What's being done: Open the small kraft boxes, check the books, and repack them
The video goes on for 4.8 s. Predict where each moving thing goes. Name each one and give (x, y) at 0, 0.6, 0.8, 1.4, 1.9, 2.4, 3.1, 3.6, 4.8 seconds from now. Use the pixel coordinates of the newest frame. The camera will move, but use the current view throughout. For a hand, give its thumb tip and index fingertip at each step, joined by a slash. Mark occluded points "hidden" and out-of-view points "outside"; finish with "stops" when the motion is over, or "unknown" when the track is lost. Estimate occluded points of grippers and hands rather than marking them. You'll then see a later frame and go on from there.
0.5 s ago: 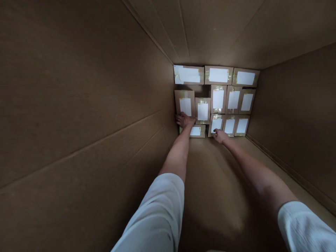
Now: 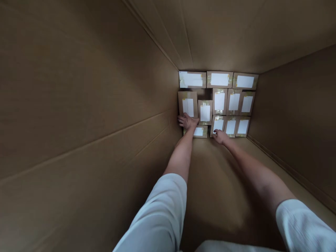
wide kraft box with white label: (188, 106) (194, 102) (211, 103) (285, 154) outside outside outside outside outside
left hand: (198, 120)/(186, 114) (205, 120)/(189, 113) (211, 128)/(198, 113) (229, 172)/(264, 146) outside outside (332, 230)/outside outside outside
right hand: (214, 135)/(214, 132) (225, 134)/(223, 129) (239, 129)/(238, 118) (287, 170)/(317, 137) outside outside (326, 236)/(334, 233) (331, 239)/(334, 235) outside

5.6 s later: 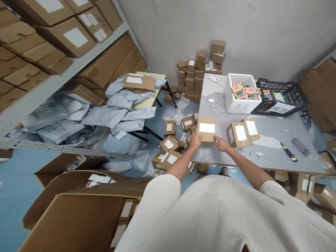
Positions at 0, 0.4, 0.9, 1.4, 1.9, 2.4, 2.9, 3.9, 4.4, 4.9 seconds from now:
small kraft box with two white labels: (239, 134) (238, 132) (238, 132) (230, 131) (223, 133) (224, 132) (224, 132) (223, 130) stops
small kraft box with yellowish tape: (251, 130) (251, 130) (251, 130) (251, 130) (251, 130) (251, 130) (250, 128) (241, 131) (237, 131) (240, 131)
left hand: (202, 136)/(198, 130) (216, 135)/(218, 128) (238, 147)/(238, 134) (219, 141)/(220, 131) (212, 144)/(213, 134) (215, 137)/(214, 134) (243, 138)/(242, 131) (230, 142)/(230, 133) (227, 142)/(227, 134) (234, 139)/(233, 134)
right hand: (216, 143)/(213, 136) (231, 136)/(228, 131) (243, 136)/(240, 133) (228, 142)/(228, 133) (226, 144)/(226, 136) (234, 138)/(233, 134) (251, 136)/(250, 130) (245, 137)/(244, 130) (241, 142)/(241, 131) unknown

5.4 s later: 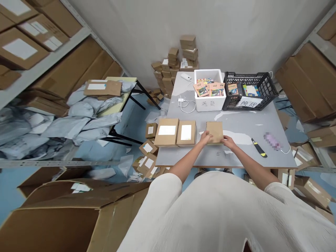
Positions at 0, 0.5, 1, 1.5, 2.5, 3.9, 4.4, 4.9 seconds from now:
small kraft box with yellowish tape: (214, 132) (235, 133) (234, 134) (233, 136) (233, 138) (234, 133) (232, 139) (232, 138)
left hand: (213, 136)/(210, 132) (233, 140)/(230, 135) (232, 148)/(231, 144) (226, 141)/(222, 134) (222, 136)/(218, 135) (224, 133)/(219, 130) (223, 141)/(219, 137) (226, 139)/(219, 132)
right hand: (221, 140)/(220, 138) (241, 142)/(239, 139) (237, 135)/(235, 128) (241, 140)/(241, 139) (241, 138)/(243, 139) (243, 134)/(245, 133) (241, 141)/(243, 139) (240, 139)/(242, 133)

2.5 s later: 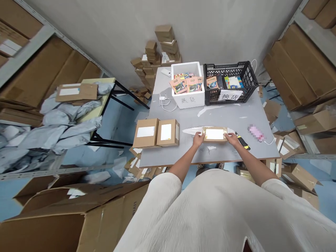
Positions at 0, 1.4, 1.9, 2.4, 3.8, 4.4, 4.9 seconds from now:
small kraft box with yellowish tape: (215, 134) (215, 129) (215, 135) (214, 134) (214, 132) (213, 129) (210, 129)
left hand: (204, 133)/(201, 132) (206, 130)/(201, 127) (206, 138)/(203, 134) (209, 136)/(202, 129) (203, 132)/(200, 129) (208, 132)/(204, 125) (216, 134)/(218, 129)

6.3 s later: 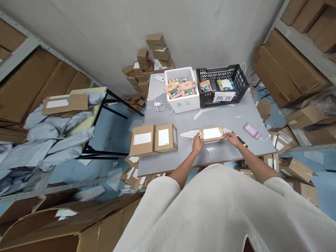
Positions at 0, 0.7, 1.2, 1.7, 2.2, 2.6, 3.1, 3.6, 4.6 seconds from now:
black and yellow utility knife: (241, 141) (236, 137) (237, 135) (217, 128) (209, 132) (208, 132) (208, 131) (215, 130) (235, 130)
left hand: (202, 139)/(200, 133) (204, 144)/(205, 137) (204, 144)/(205, 137) (204, 145)/(207, 137) (204, 147)/(208, 138) (205, 146)/(207, 137) (205, 145)/(207, 136) (206, 145)/(207, 135) (216, 139)/(215, 133)
right hand: (224, 136)/(223, 136) (236, 142)/(237, 139) (238, 141)/(238, 138) (218, 130)/(216, 129) (213, 133)/(211, 132) (212, 132)/(211, 132) (212, 132)/(212, 133) (217, 132)/(216, 132) (237, 132)/(236, 133)

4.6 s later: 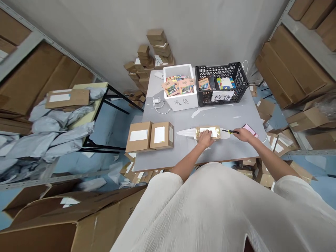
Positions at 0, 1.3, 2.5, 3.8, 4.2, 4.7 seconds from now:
black and yellow utility knife: (232, 132) (226, 141) (222, 137) (227, 130) (211, 129) (214, 136)
left hand: (213, 139)/(212, 133) (208, 141)/(208, 135) (206, 132)/(208, 128) (207, 137)/(206, 129) (204, 142)/(203, 135) (204, 135)/(203, 130)
right hand: (234, 133)/(233, 134) (223, 139)/(225, 143) (224, 140)/(222, 136) (228, 133)/(227, 129) (213, 132)/(212, 128) (214, 138)/(214, 136)

